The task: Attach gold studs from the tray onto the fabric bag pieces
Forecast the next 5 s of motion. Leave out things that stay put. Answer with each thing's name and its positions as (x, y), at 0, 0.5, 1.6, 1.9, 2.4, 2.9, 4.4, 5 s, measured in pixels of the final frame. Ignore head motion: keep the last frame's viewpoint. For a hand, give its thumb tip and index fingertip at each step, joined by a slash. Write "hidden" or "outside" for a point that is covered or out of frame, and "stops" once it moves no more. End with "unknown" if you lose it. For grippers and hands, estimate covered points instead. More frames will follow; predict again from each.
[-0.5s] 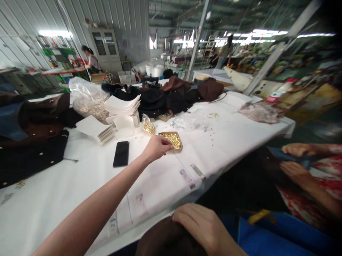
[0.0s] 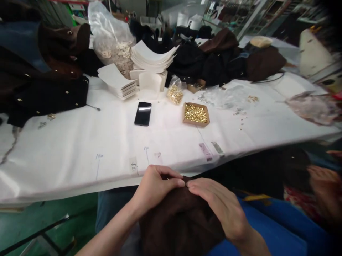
brown fabric bag with blue lining: (179, 220) (172, 230) (171, 226) (171, 229) (172, 229) (165, 231) (172, 189) (170, 184)
small gold stud: (186, 183) (181, 191) (179, 187) (180, 189) (180, 190) hidden hidden (172, 164)
left hand: (184, 184)/(184, 178) (180, 190)/(184, 187) (176, 186)/(186, 182) (175, 190)/(189, 190) (175, 191)/(187, 189) (175, 198)/(179, 193) (170, 188)/(160, 177) (165, 187)/(160, 167)
right hand: (205, 200)/(190, 192) (197, 202)/(184, 199) (194, 200)/(183, 196) (193, 200)/(182, 196) (194, 198)/(184, 195) (191, 203)/(175, 190) (182, 170)/(176, 165) (184, 168)/(176, 163)

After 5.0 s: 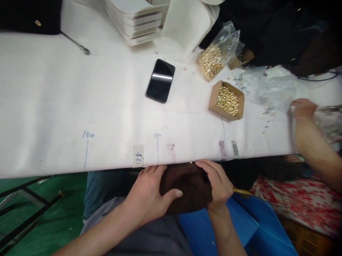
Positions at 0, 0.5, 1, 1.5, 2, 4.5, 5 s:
brown fabric bag with blue lining: (184, 188) (184, 183) (187, 194) (186, 202) (187, 193) (214, 178) (227, 230)
small gold stud: (191, 163) (190, 161) (195, 167) (190, 171) (201, 171) hidden hidden
left hand: (179, 190)/(174, 164) (173, 187)/(169, 160) (179, 195)/(171, 166) (173, 213)/(159, 171) (167, 206)/(161, 171) unknown
right hand: (203, 171)/(197, 164) (203, 168)/(196, 163) (204, 172)/(199, 167) (207, 189)/(203, 183) (212, 179)/(207, 172) (217, 166)/(207, 164) (230, 177)/(223, 172)

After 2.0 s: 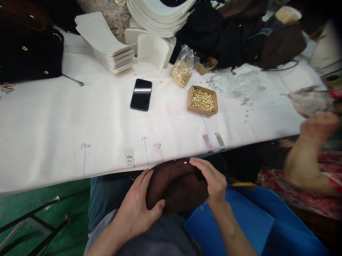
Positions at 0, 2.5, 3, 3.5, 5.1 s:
brown fabric bag with blue lining: (176, 185) (196, 167) (198, 201) (177, 150) (172, 145)
small gold stud: (185, 163) hidden hidden (170, 148) hidden
right hand: (196, 168)/(189, 163) (195, 155)/(190, 156) (206, 162)/(201, 159) (180, 129)/(175, 101) (237, 85)/(228, 79)

